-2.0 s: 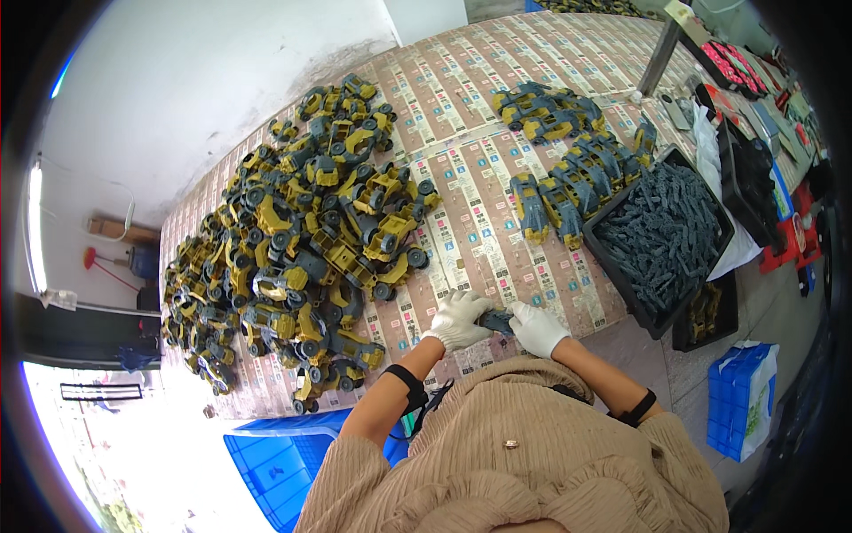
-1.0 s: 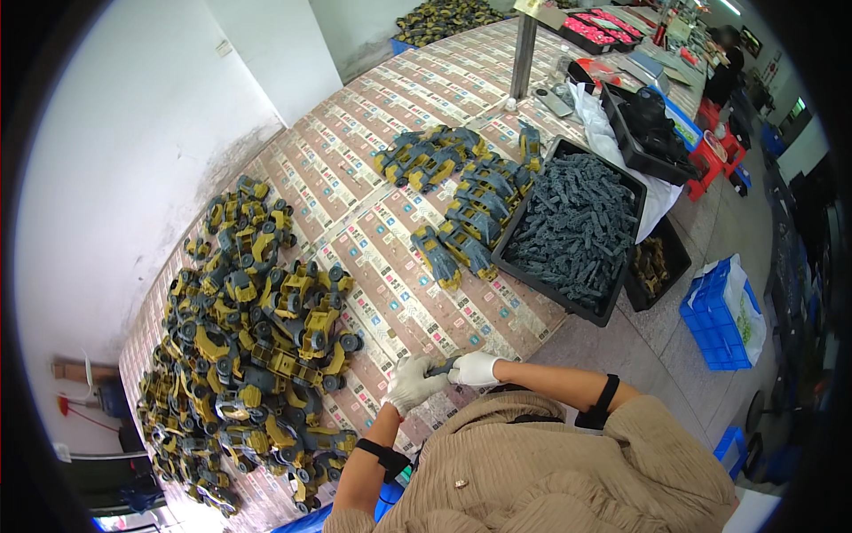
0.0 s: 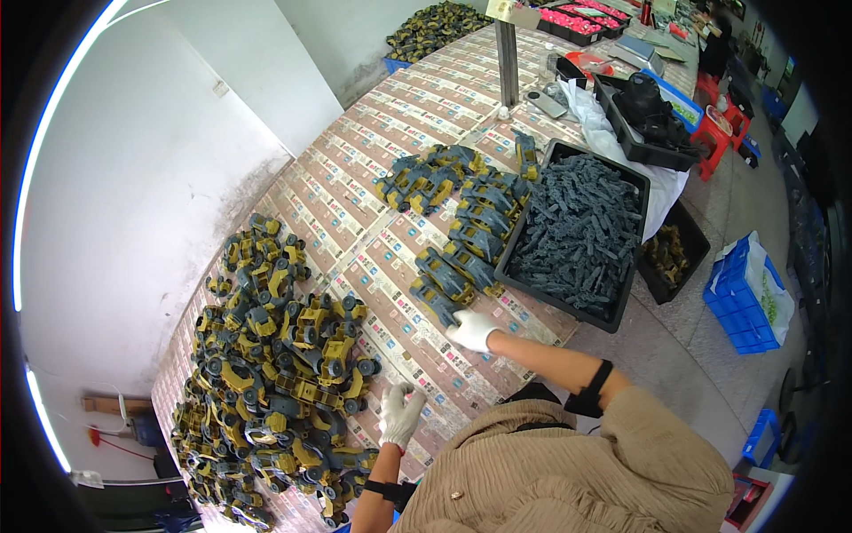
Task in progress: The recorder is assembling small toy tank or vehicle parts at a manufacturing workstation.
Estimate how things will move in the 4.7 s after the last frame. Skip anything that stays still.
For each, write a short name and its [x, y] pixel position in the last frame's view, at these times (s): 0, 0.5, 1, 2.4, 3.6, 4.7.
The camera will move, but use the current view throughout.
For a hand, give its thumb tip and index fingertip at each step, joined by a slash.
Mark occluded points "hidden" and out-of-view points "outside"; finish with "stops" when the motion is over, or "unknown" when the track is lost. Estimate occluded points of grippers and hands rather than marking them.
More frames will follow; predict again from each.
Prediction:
yellow and grey toy truck: [337, 357] [337, 357] [337, 357] [429, 386] [446, 388] [448, 398]
grey plastic toy arm part: hidden hidden [525, 247] [473, 384] [496, 366] [460, 388]
left hand: [421, 397]/[411, 394] [415, 416]/[413, 418] [404, 411]/[404, 411] [410, 409]/[408, 409] [441, 389]/[436, 377] [457, 405]/[447, 394]
right hand: [448, 325]/[450, 329] [524, 204]/[532, 198] [524, 260]/[530, 258] [481, 384]/[471, 383] [506, 366]/[505, 365] [458, 397]/[468, 405]

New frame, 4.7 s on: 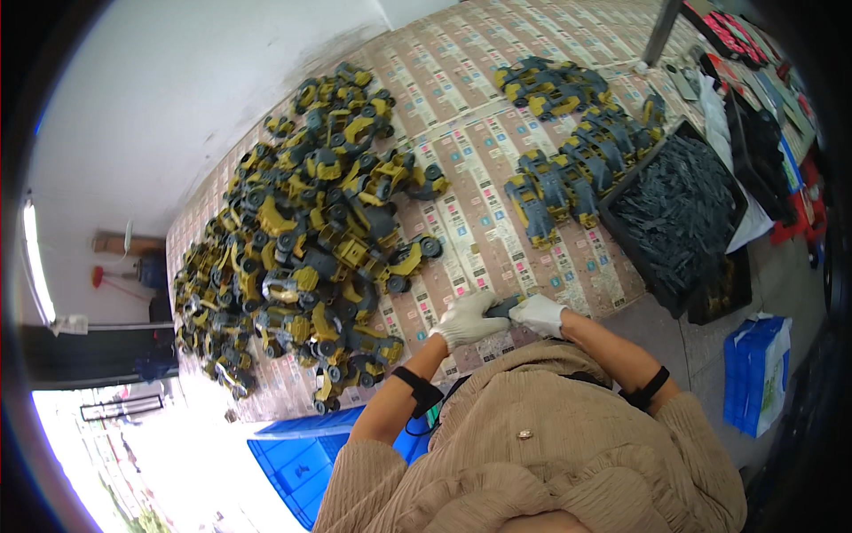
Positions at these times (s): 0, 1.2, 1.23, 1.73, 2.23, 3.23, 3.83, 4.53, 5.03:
yellow and grey toy truck: [497, 312] [547, 272] [547, 267] [557, 255] stops
yellow and grey toy truck: [411, 261] [419, 255] [416, 254] [454, 286] [453, 307] [487, 307] stops
grey plastic toy arm part: hidden hidden hidden hidden [681, 205] [510, 306] [505, 308] [503, 306] hidden
left hand: [505, 323]/[496, 308] [438, 278]/[424, 259] [432, 276]/[416, 256] [452, 299]/[435, 280] [434, 313]/[434, 304] [485, 321]/[484, 298] [499, 328]/[490, 307] [498, 324]/[488, 313] [497, 316]/[496, 313]
right hand: [506, 315]/[512, 327] [570, 270]/[571, 277] [574, 266]/[576, 272] [645, 235]/[644, 227] [679, 212]/[677, 209] [517, 313]/[520, 305] [508, 307]/[510, 309] [501, 305]/[511, 306] [496, 304]/[510, 310]

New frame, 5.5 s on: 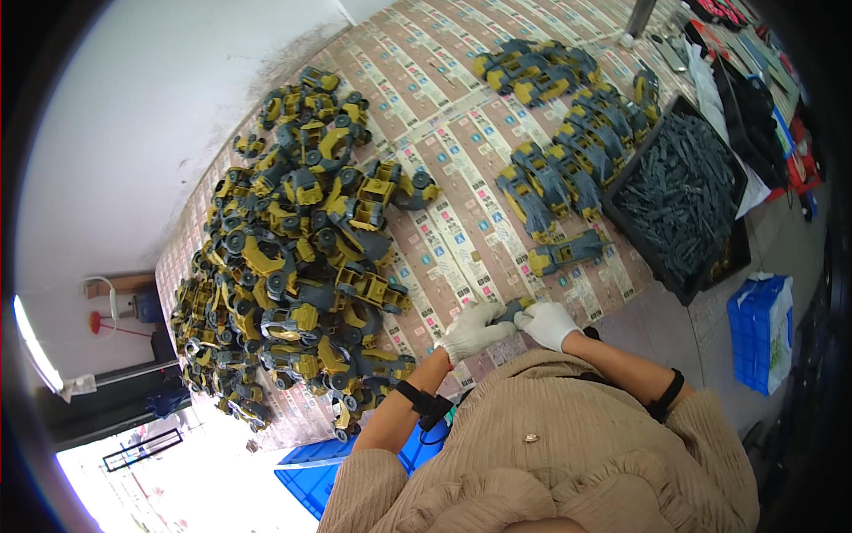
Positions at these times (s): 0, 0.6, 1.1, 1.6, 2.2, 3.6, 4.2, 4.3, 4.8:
yellow and grey toy truck: [506, 313] [504, 312] [464, 250] [497, 147] [499, 156] stops
yellow and grey toy truck: [374, 195] [374, 195] [374, 195] [374, 195] [374, 195] [467, 292] [499, 343] [507, 341] [505, 336]
grey plastic toy arm part: hidden hidden hidden hidden [684, 219] [561, 301] [520, 316] [517, 317] [523, 326]
left hand: [512, 329]/[504, 319] [514, 326]/[504, 322] [466, 242]/[461, 243] [497, 146]/[481, 144] [412, 205]/[390, 173] [460, 313]/[446, 279] [493, 331]/[494, 313] [502, 335]/[498, 318] [510, 347]/[502, 324]
right hand: [515, 317]/[526, 323] [510, 316]/[522, 323] [539, 275]/[539, 269] [596, 295]/[593, 292] [681, 221]/[683, 211] [563, 298]/[551, 289] [523, 320]/[526, 315] [520, 321]/[525, 314] [523, 333]/[525, 325]

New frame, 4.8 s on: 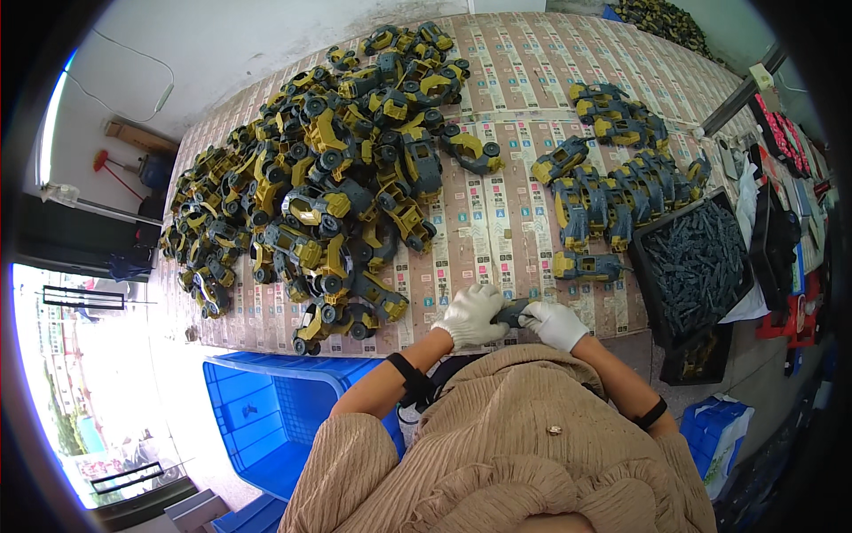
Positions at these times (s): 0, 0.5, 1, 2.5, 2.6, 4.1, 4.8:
yellow and grey toy truck: [505, 314] [505, 311] [508, 307] [615, 166] [615, 164] [621, 158] [621, 158]
yellow and grey toy truck: [470, 149] [470, 149] [470, 149] [471, 162] [469, 161] [508, 292] [501, 292]
grey plastic toy arm part: hidden hidden hidden hidden hidden [573, 285] [515, 290]
left hand: [503, 328]/[502, 306] [503, 323]/[500, 303] [509, 321]/[499, 309] [480, 186]/[467, 169] [478, 186]/[466, 169] [498, 306]/[497, 281] [506, 306]/[501, 288]
right hand: [520, 320]/[523, 315] [521, 316]/[522, 311] [516, 318]/[522, 315] [614, 181]/[613, 192] [615, 180]/[615, 190] [574, 296]/[580, 284] [524, 298]/[518, 294]

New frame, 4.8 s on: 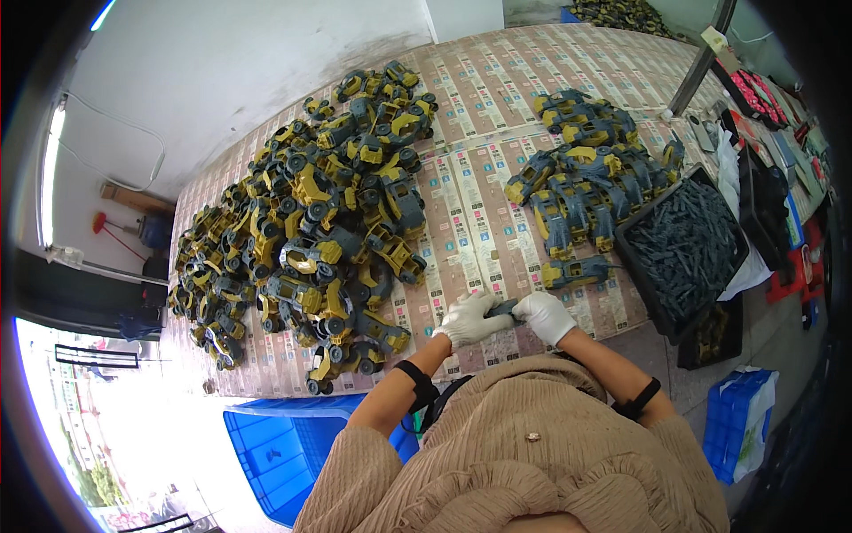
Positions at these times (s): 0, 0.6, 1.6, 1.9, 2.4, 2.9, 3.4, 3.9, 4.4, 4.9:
yellow and grey toy truck: [497, 312] [501, 310] [640, 153] [629, 156] [636, 164] stops
yellow and grey toy truck: [394, 252] [394, 252] [394, 252] [394, 252] [405, 245] [495, 276] [492, 286] [486, 314] [468, 295] [495, 315]
grey plastic toy arm part: hidden hidden hidden hidden hidden hidden [681, 257] [680, 260] [545, 305] [509, 315]
left hand: [504, 325]/[498, 308] [507, 321]/[501, 322] [431, 301]/[429, 306] [410, 297]/[403, 296] [412, 259]/[398, 264] [474, 301]/[464, 291] [482, 294]/[469, 272] [484, 326]/[465, 304] [453, 302]/[457, 282] [502, 329]/[499, 310]
right hand: [521, 314]/[515, 311] [512, 320]/[514, 314] [638, 170]/[638, 171] [636, 173]/[636, 169] [645, 272]/[642, 268] [646, 291]/[644, 287] [686, 266]/[683, 256] [680, 262]/[683, 258] [553, 310]/[549, 304] [514, 318]/[515, 317]

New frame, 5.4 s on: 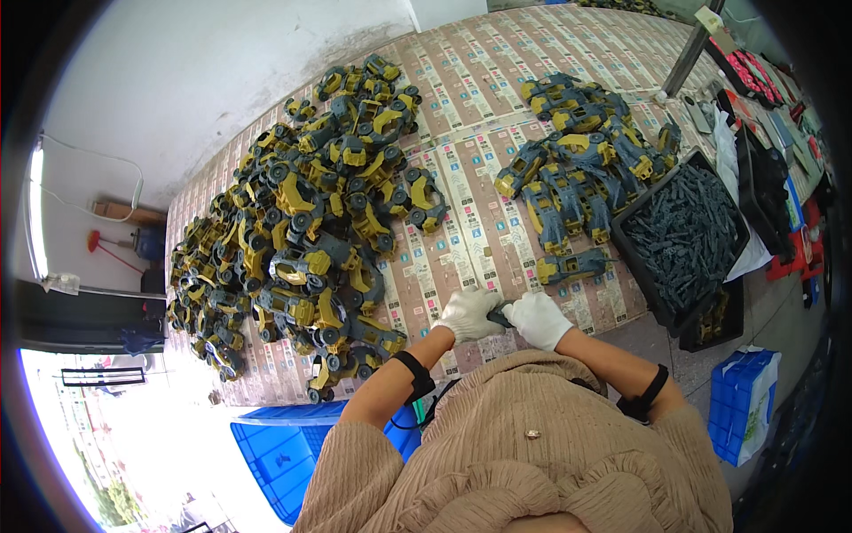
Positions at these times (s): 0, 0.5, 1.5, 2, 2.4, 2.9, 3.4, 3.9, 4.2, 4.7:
yellow and grey toy truck: [493, 314] [498, 312] [559, 223] [590, 181] stops
yellow and grey toy truck: [423, 199] [423, 199] [423, 199] [433, 216] [468, 264] [453, 312] [483, 311] [480, 317] [482, 312] [487, 311]
grey plastic toy arm part: hidden hidden hidden hidden [676, 220] [634, 237] [502, 309] stops
left hand: [501, 328]/[496, 306] [500, 324]/[493, 321] [448, 266]/[438, 257] [446, 241]/[439, 224] [456, 257]/[459, 237] [448, 302]/[447, 292] [484, 324]/[483, 301] [491, 329]/[485, 306] [491, 325]/[483, 311] [494, 321]/[484, 316]
right hand: [514, 318]/[517, 317] [514, 322]/[518, 318] [559, 265]/[559, 270] [594, 220]/[603, 228] [674, 227]/[675, 220] [628, 243]/[633, 238] [507, 315]/[508, 309] [504, 318]/[506, 318] stops

